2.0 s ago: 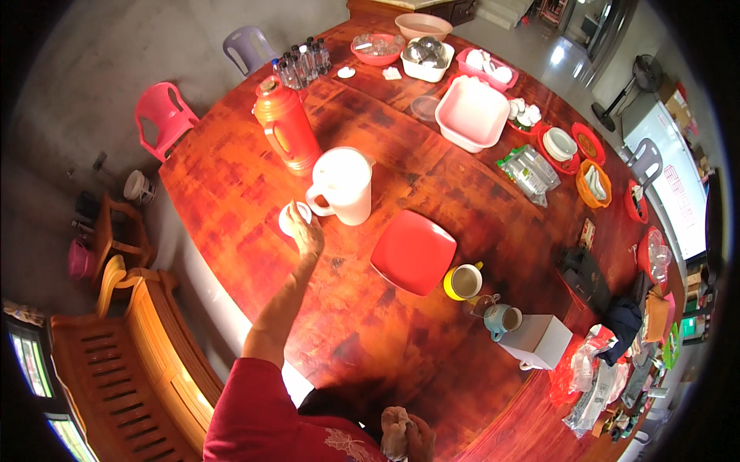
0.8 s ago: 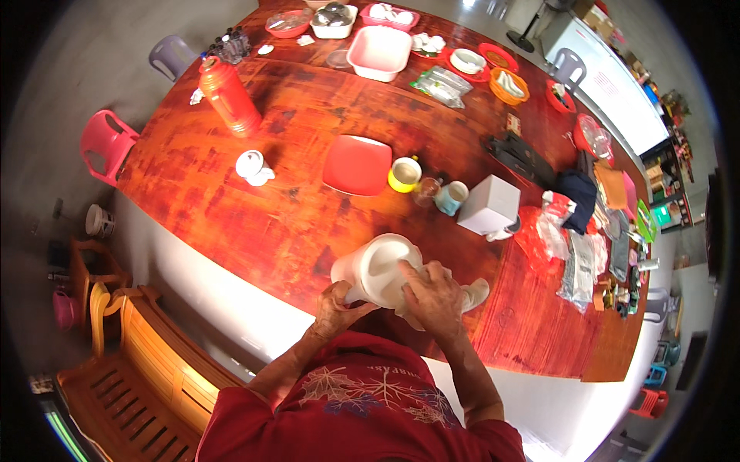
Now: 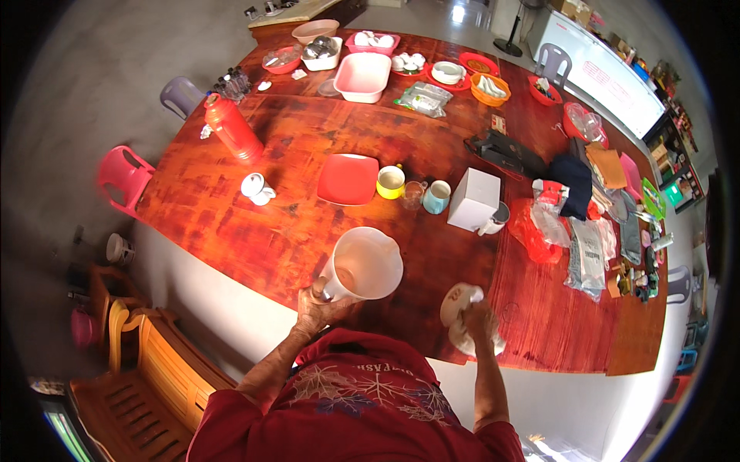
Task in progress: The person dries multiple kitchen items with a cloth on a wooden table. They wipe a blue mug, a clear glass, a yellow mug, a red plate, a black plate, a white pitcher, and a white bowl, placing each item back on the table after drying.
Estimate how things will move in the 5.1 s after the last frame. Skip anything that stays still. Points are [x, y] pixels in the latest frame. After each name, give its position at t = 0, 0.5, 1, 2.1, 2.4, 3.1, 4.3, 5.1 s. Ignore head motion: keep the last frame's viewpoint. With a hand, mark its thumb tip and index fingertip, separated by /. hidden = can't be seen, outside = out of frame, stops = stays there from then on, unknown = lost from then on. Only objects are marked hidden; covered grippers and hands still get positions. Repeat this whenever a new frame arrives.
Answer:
translucent white plastic pitcher: [363, 266] [365, 274] [362, 242] [363, 232] [365, 231] [371, 261] [409, 345] [427, 344]
round white pitcher lid: [461, 305] [446, 313] [457, 312] stops
off-white drying cloth: [472, 338] [444, 336] [398, 240] [412, 258] [413, 255] [432, 283] [385, 294] [428, 284]
left hand: [348, 299]/[333, 291] [343, 275]/[341, 289] [361, 261]/[368, 272] [329, 246]/[327, 272] [325, 248]/[326, 275] [313, 283]/[308, 267] [356, 366]/[364, 339] [368, 362]/[397, 330]
right hand: [466, 307]/[470, 309] [449, 301]/[453, 303] [380, 267]/[380, 248] [420, 237]/[421, 227] [417, 248]/[423, 236] [427, 245]/[420, 237] [389, 301]/[374, 281] [449, 309]/[427, 291]

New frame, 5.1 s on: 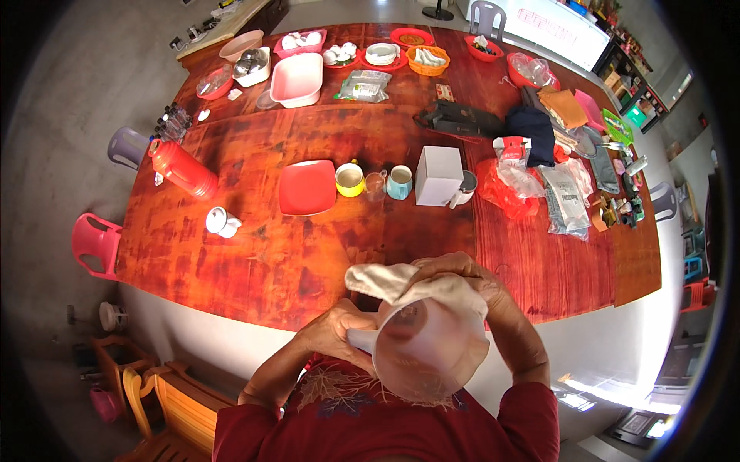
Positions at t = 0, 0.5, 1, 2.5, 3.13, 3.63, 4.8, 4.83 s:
translucent white plastic pitcher: [425, 344] [413, 340] [411, 296] [322, 228] [334, 236] [315, 237] [327, 237] [325, 237]
off-white drying cloth: [410, 285] [409, 295] [463, 256] [356, 218] [374, 247] [356, 231] [419, 239] [416, 237]
left hand: [375, 373]/[393, 336] [373, 372]/[375, 337] [387, 341]/[385, 312] [304, 251]/[331, 256] [302, 259]/[322, 284] [290, 261]/[305, 290] [272, 253]/[284, 280] [272, 253]/[283, 281]
right hand: [438, 306]/[411, 292] [399, 304]/[384, 292] [454, 275]/[458, 247] [366, 267]/[353, 237] [374, 280]/[363, 263] [351, 254]/[347, 227] [410, 275]/[422, 240] [407, 276]/[419, 240]

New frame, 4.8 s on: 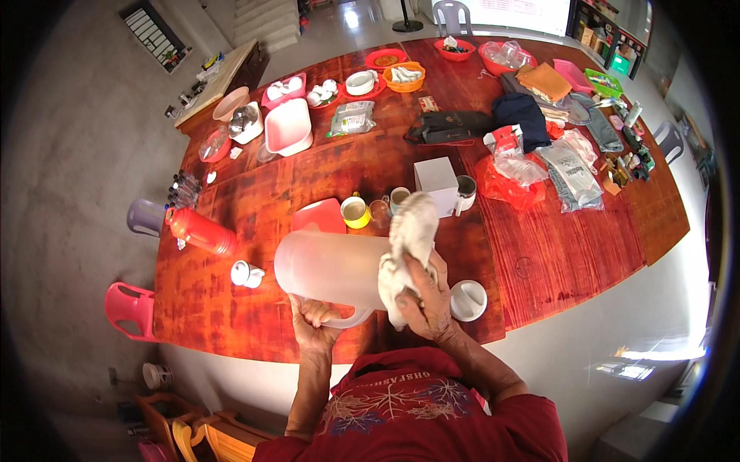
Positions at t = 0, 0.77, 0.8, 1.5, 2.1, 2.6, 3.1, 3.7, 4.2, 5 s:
translucent white plastic pitcher: [333, 270] [329, 263] [328, 263] [357, 280] [394, 323] [389, 353] [410, 355] [406, 343] [414, 348] [411, 336]
off-white drying cloth: [406, 253] [379, 306] [376, 306] [390, 255] [419, 292] [406, 319] [366, 309] [448, 322] [405, 314] [462, 334]
left hand: [288, 293]/[302, 316] [270, 301]/[296, 321] [270, 300]/[296, 321] [299, 307]/[318, 334] [316, 330]/[343, 348] [350, 308]/[367, 317] [389, 373]/[400, 355] [374, 374]/[383, 364] [364, 334]/[382, 333] [378, 323]/[386, 317]
right hand: [405, 291]/[408, 255] [401, 273]/[397, 264] [400, 275]/[400, 262] [394, 267]/[390, 244] [400, 287]/[384, 275] [386, 302]/[386, 299] [365, 326]/[355, 306] [442, 314]/[436, 303] [378, 347]/[373, 318] [454, 320]/[459, 317]

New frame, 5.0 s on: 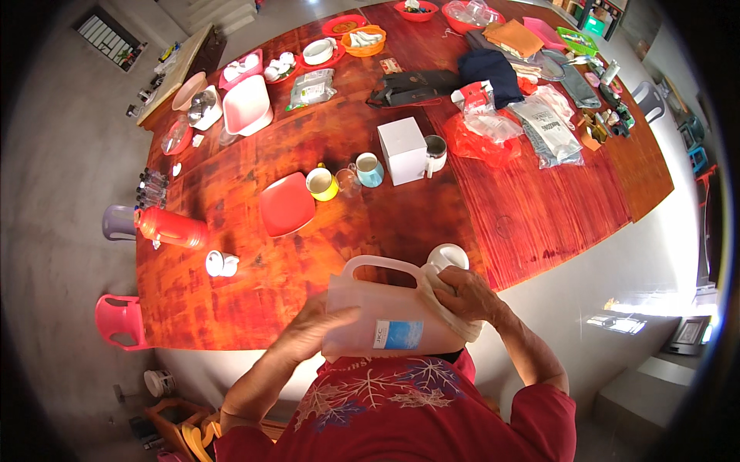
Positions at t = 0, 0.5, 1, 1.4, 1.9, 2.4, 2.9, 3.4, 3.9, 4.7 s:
translucent white plastic pitcher: [390, 315] [388, 312] [400, 326] [391, 317] [410, 320] [406, 323] [412, 329] [383, 314] [366, 223] [323, 223]
off-white drying cloth: [445, 306] [411, 282] [415, 287] [414, 297] [412, 282] [398, 278] [471, 301] [462, 290] [338, 264] [364, 278]
left hand: [351, 306]/[360, 296] [356, 331]/[367, 312] [367, 356]/[379, 346] [362, 355]/[372, 346] [368, 364]/[382, 354] [375, 380]/[394, 366] [364, 374]/[375, 361] [334, 339]/[342, 330] [312, 270]/[330, 256] [288, 268]/[303, 252]
right hand: [435, 292]/[441, 287] [397, 281]/[391, 252] [363, 300]/[347, 286] [413, 303]/[405, 276] [401, 284]/[383, 263] [381, 291]/[362, 281] [463, 313]/[448, 292] [464, 298]/[467, 273] [343, 306]/[331, 286] [354, 277]/[362, 256]

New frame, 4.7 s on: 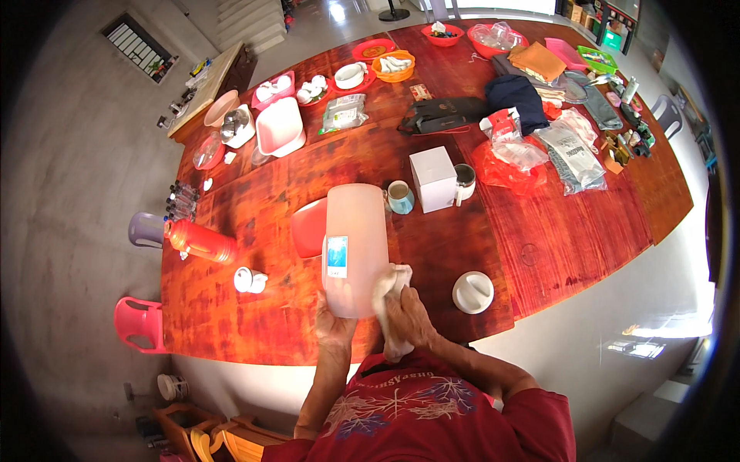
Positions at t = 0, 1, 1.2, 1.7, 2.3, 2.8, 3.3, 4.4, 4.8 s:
translucent white plastic pitcher: [355, 248] [381, 316] [369, 315] [378, 301] [355, 301] [326, 275] [293, 200] [368, 165] [363, 162]
off-white drying cloth: [392, 303] [418, 316] [414, 310] [348, 312] [381, 285] [407, 345] [421, 338] [460, 339] [473, 330]
left hand: [319, 290]/[334, 275] [354, 332]/[351, 325] [352, 337]/[345, 336] [365, 343]/[357, 330] [357, 329]/[348, 325] [320, 292]/[325, 295] [298, 226]/[299, 222] [366, 182]/[364, 183] [362, 175]/[363, 180]
right hand: [383, 302]/[391, 281] [401, 298]/[400, 291] [407, 288]/[401, 284] [353, 332]/[342, 312] [381, 310]/[380, 285] [404, 347]/[405, 341] [419, 335]/[413, 333] [461, 338]/[457, 332] [474, 328]/[467, 319]

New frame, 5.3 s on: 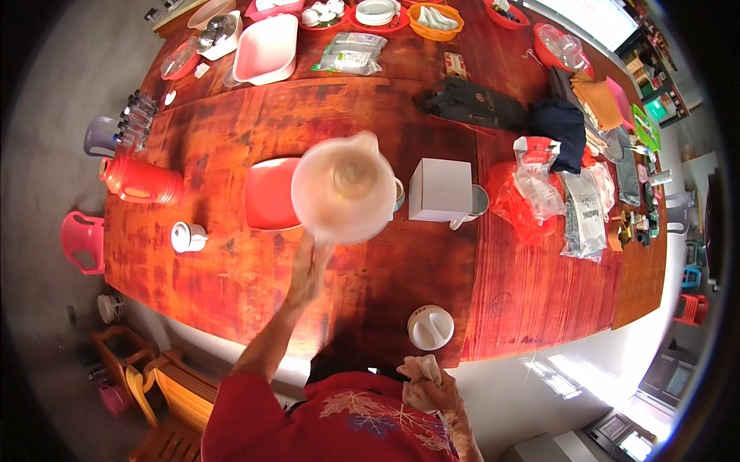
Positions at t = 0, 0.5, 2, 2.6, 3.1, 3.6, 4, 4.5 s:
translucent white plastic pitcher: [343, 191] [365, 241] [265, 183] stops
round white pitcher lid: [430, 327] [430, 327] [430, 327] [430, 327] [432, 326] [373, 338] [316, 350] [249, 371]
off-white drying cloth: [421, 381] [421, 384] [348, 378] [439, 339] [441, 337] [395, 330] [350, 343] [275, 376]
left hand: [328, 239]/[325, 215] [351, 279]/[350, 262] [263, 217]/[267, 210] [248, 238]/[243, 229] [366, 333]/[359, 321] [382, 357]/[380, 312] [340, 373]/[324, 330] [278, 393]/[255, 348]
right hand: [421, 382]/[419, 368] [417, 384]/[414, 366] [343, 381]/[347, 377] [440, 342]/[455, 333] [431, 330]/[440, 318] [394, 350]/[395, 332] [344, 359]/[341, 342] [285, 389]/[269, 374]

